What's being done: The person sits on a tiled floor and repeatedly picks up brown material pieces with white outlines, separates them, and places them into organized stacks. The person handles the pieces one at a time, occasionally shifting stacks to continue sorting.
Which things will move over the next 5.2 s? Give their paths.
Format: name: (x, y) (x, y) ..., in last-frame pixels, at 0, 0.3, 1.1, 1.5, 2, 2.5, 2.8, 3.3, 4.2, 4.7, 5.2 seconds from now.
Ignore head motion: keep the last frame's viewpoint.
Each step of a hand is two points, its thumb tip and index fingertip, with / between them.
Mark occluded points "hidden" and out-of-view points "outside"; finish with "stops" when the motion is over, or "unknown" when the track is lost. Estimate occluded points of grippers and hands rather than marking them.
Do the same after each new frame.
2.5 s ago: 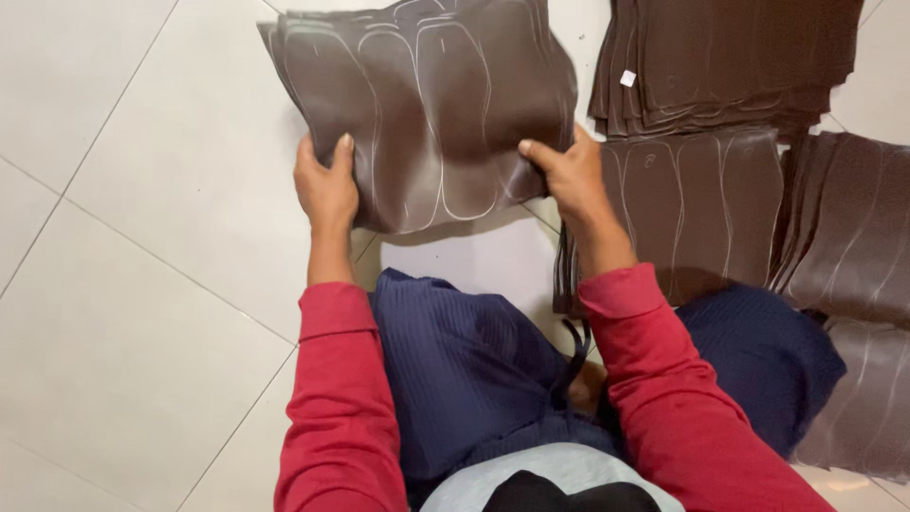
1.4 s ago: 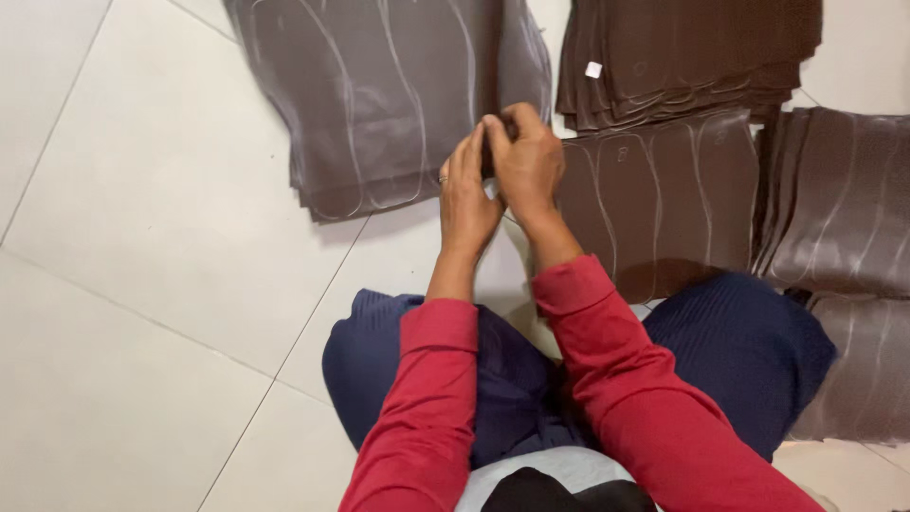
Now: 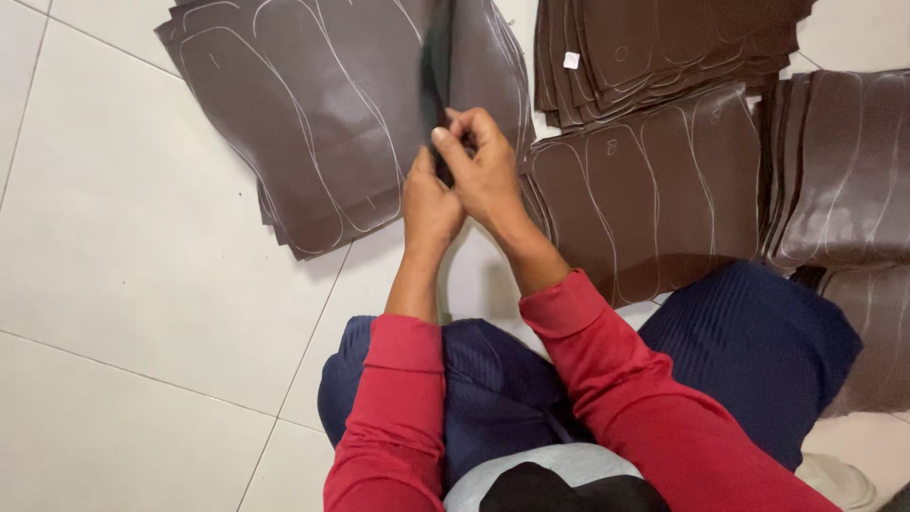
thin bundle of brown sheets marked 1: (327, 107) (324, 111) (351, 108) (356, 101) (375, 95) (393, 90) (402, 95) (305, 135) (152, 199) (131, 199) (131, 199)
left hand: (455, 161)/(444, 147) (427, 136)/(425, 160) (457, 142)/(451, 131) (470, 148)/(468, 136) (499, 158)/(452, 122) (469, 164)/(413, 111) (477, 139)/(434, 115) (553, 161)/(538, 164) (548, 145)/(528, 137) (510, 169)/(483, 116) (497, 199)/(475, 139)
right hand: (441, 135)/(454, 141) (493, 134)/(508, 128) (510, 149)/(536, 142) (519, 79)/(516, 96) (508, 93)/(512, 85) (518, 87)/(519, 80) (519, 74)/(515, 62) unknown

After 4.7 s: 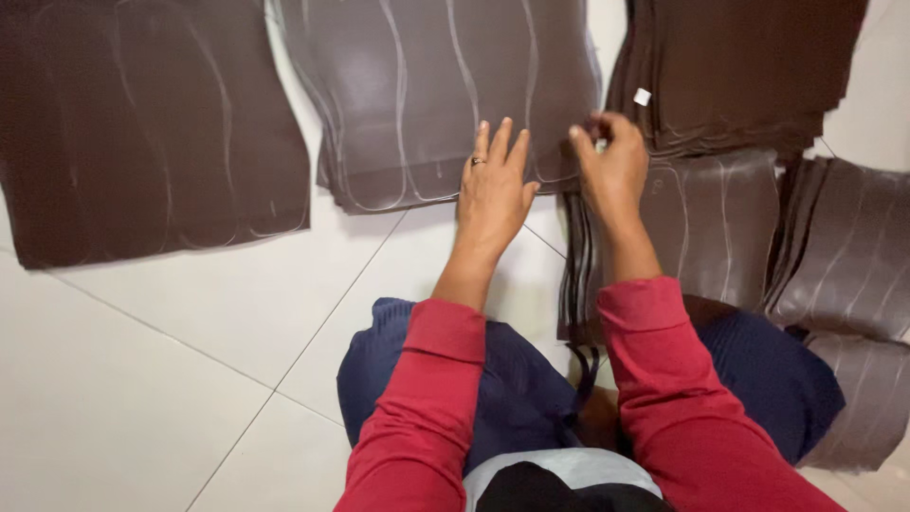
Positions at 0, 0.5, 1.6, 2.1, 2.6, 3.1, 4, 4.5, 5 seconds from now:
thin bundle of brown sheets marked 1: hidden (419, 94) (388, 89) (405, 80) (431, 79) (478, 68) (82, 403) (242, 302) (207, 348)
left hand: (536, 188)/(523, 132) (519, 214)/(511, 153) (487, 154)/(478, 160) (518, 176)/(511, 140) (523, 178)/(533, 121) (549, 168)/(535, 135) (600, 177)/(596, 174) (618, 178)/(613, 177) (602, 173)/(597, 171)
right hand: (567, 125)/(587, 107) (555, 158)/(571, 160) (558, 138)/(569, 141) (523, 122)/(528, 114) (562, 80)/(554, 93) (588, 32)/(590, 44) (266, 236)/(247, 224) (376, 248)/(368, 242) (365, 235)/(375, 178)

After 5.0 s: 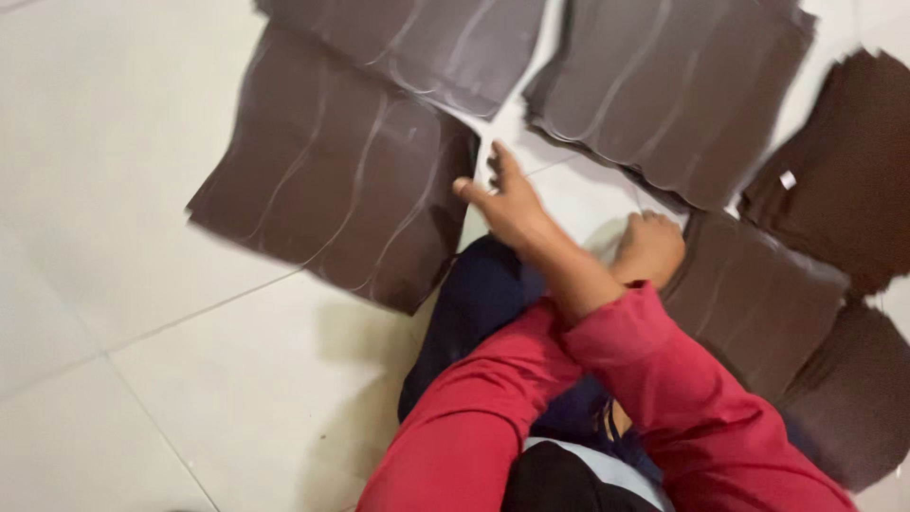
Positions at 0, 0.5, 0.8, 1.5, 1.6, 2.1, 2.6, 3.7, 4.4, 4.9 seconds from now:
thin bundle of brown sheets marked 1: (334, 171) (334, 171) (334, 171) (334, 171) (334, 171) (334, 171) (334, 171) (286, 188) (595, 111) (624, 254)
left hand: (670, 246)/(664, 244) (626, 188)/(637, 138) (617, 223)/(643, 163) (600, 163)/(592, 150) (604, 164)/(594, 154) (631, 195)/(603, 186) (640, 202)/(651, 168) (175, 175)/(142, 170) (424, 64)/(351, 1) (523, 220)/(494, 193)
right hand: (470, 177)/(500, 138) (680, 192)/(700, 196) (661, 194)/(674, 199) (643, 181)/(671, 188) (638, 182)/(666, 192) (653, 184)/(669, 191) (676, 187)/(705, 169) (389, 180)/(380, 155) unknown

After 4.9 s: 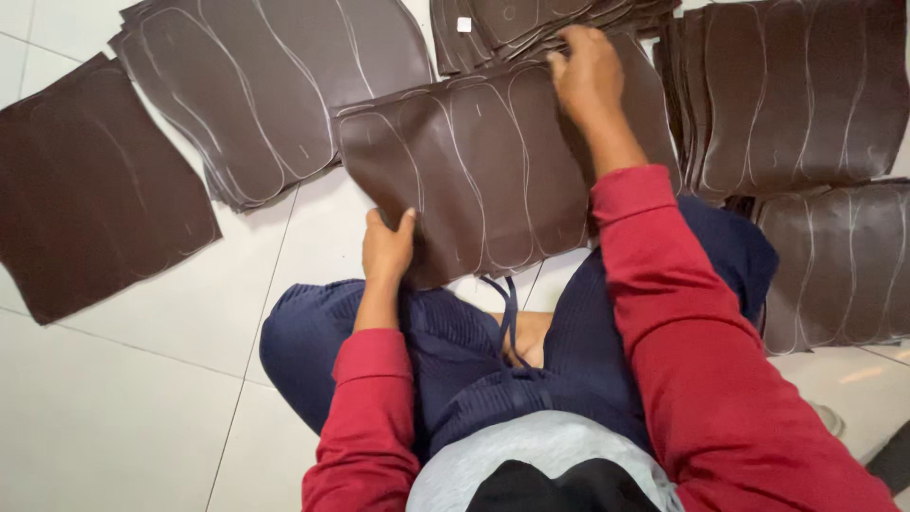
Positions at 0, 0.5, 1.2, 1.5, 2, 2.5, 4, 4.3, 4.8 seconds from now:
brown outlined sheet marked O: hidden (562, 10) (564, 10) (571, 3) (482, 147) (483, 159) (446, 161) (437, 160) (471, 177)
left hand: (409, 210)/(377, 211) (391, 208)/(358, 165) (407, 193)/(398, 183) (409, 177)/(403, 168) (380, 142)/(402, 181) (442, 211)/(399, 161) (398, 178)/(384, 177) (402, 177)/(382, 176) (401, 179)/(388, 192)
right hand: (548, 57)/(562, 33) (514, 26)/(523, 25) (516, 51)/(521, 45) outside (433, 285)/(437, 277) (418, 289)/(412, 275) (552, 125)/(562, 120) (552, 123)/(553, 119) (586, 162)/(602, 135)

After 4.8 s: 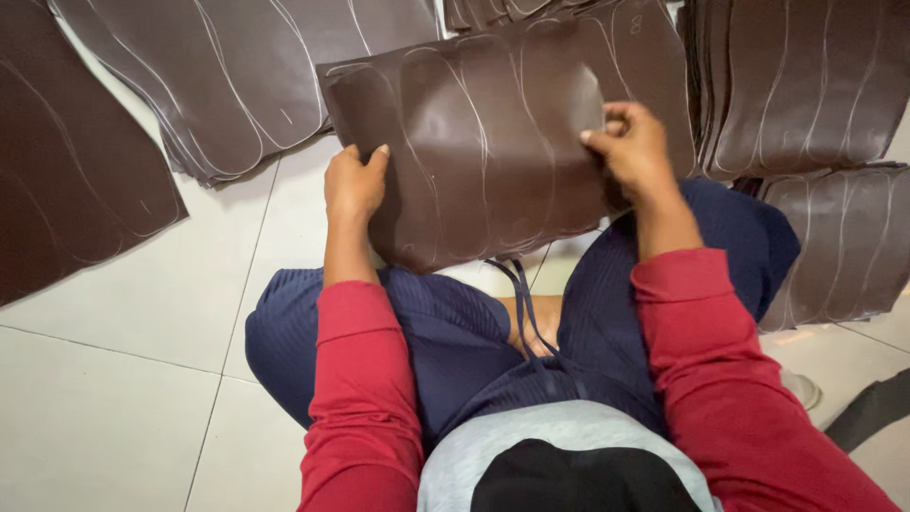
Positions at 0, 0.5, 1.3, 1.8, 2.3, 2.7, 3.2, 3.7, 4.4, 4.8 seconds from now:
brown outlined sheet marked O: (466, 149) (450, 149) (432, 145) (432, 145) (432, 145) (432, 145) (432, 145) hidden hidden hidden
brown outlined sheet marked S: (813, 74) (813, 74) (808, 126) (790, 133) (785, 126) (784, 117) (620, 78) (481, 141) (430, 135) (414, 139)
brown outlined sheet marked 8: hidden hidden hidden hidden hidden hidden hidden hidden (601, 108) (578, 96)
left hand: (384, 148)/(369, 162) (365, 159)/(328, 133) (325, 174)/(311, 160) (317, 171)/(281, 126) (338, 177)/(331, 146) (345, 172)/(337, 145) (362, 136)/(380, 142) (344, 125)/(362, 136) (357, 141)/(347, 137) (320, 152)/(327, 150)
right hand: (582, 135)/(598, 107) (557, 139)/(568, 124) (719, 85)/(727, 78) (650, 101)/(671, 90) (677, 84)/(683, 87) (690, 79)/(696, 88) (549, 145)/(550, 145) (398, 176)/(399, 165) (643, 75)/(678, 51) (587, 100)/(599, 91)

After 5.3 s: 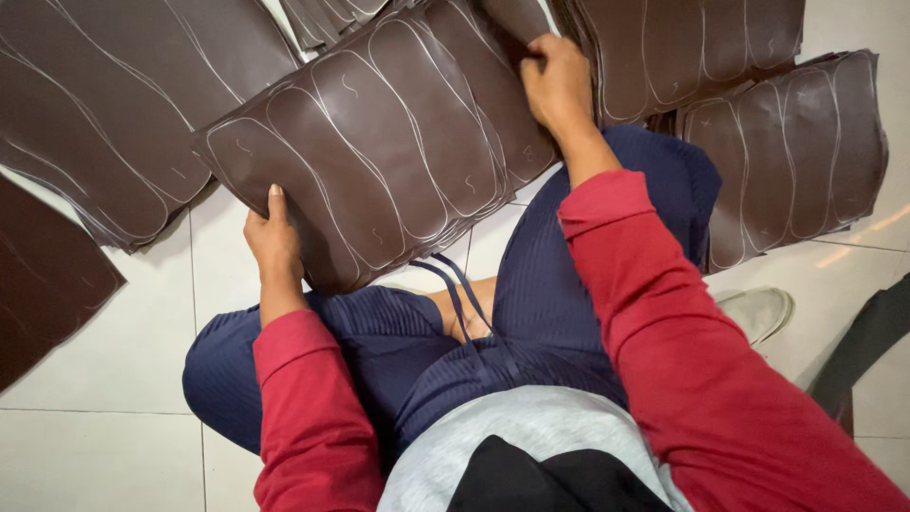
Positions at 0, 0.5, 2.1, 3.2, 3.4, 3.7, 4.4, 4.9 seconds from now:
brown outlined sheet marked 8: (498, 71) (499, 80) hidden (385, 147) (376, 154) (368, 153) (344, 149) (344, 149)
brown outlined sheet: (785, 159) (785, 159) (785, 159) (785, 159) (785, 159) (785, 159) (776, 164) (781, 184)
left hand: (275, 188)/(280, 185) (275, 189)/(278, 186) (311, 141)/(317, 139) (308, 170)/(255, 169) (307, 175)/(287, 175) (292, 180)/(275, 174) (258, 188)/(243, 179) (237, 196)/(223, 186)

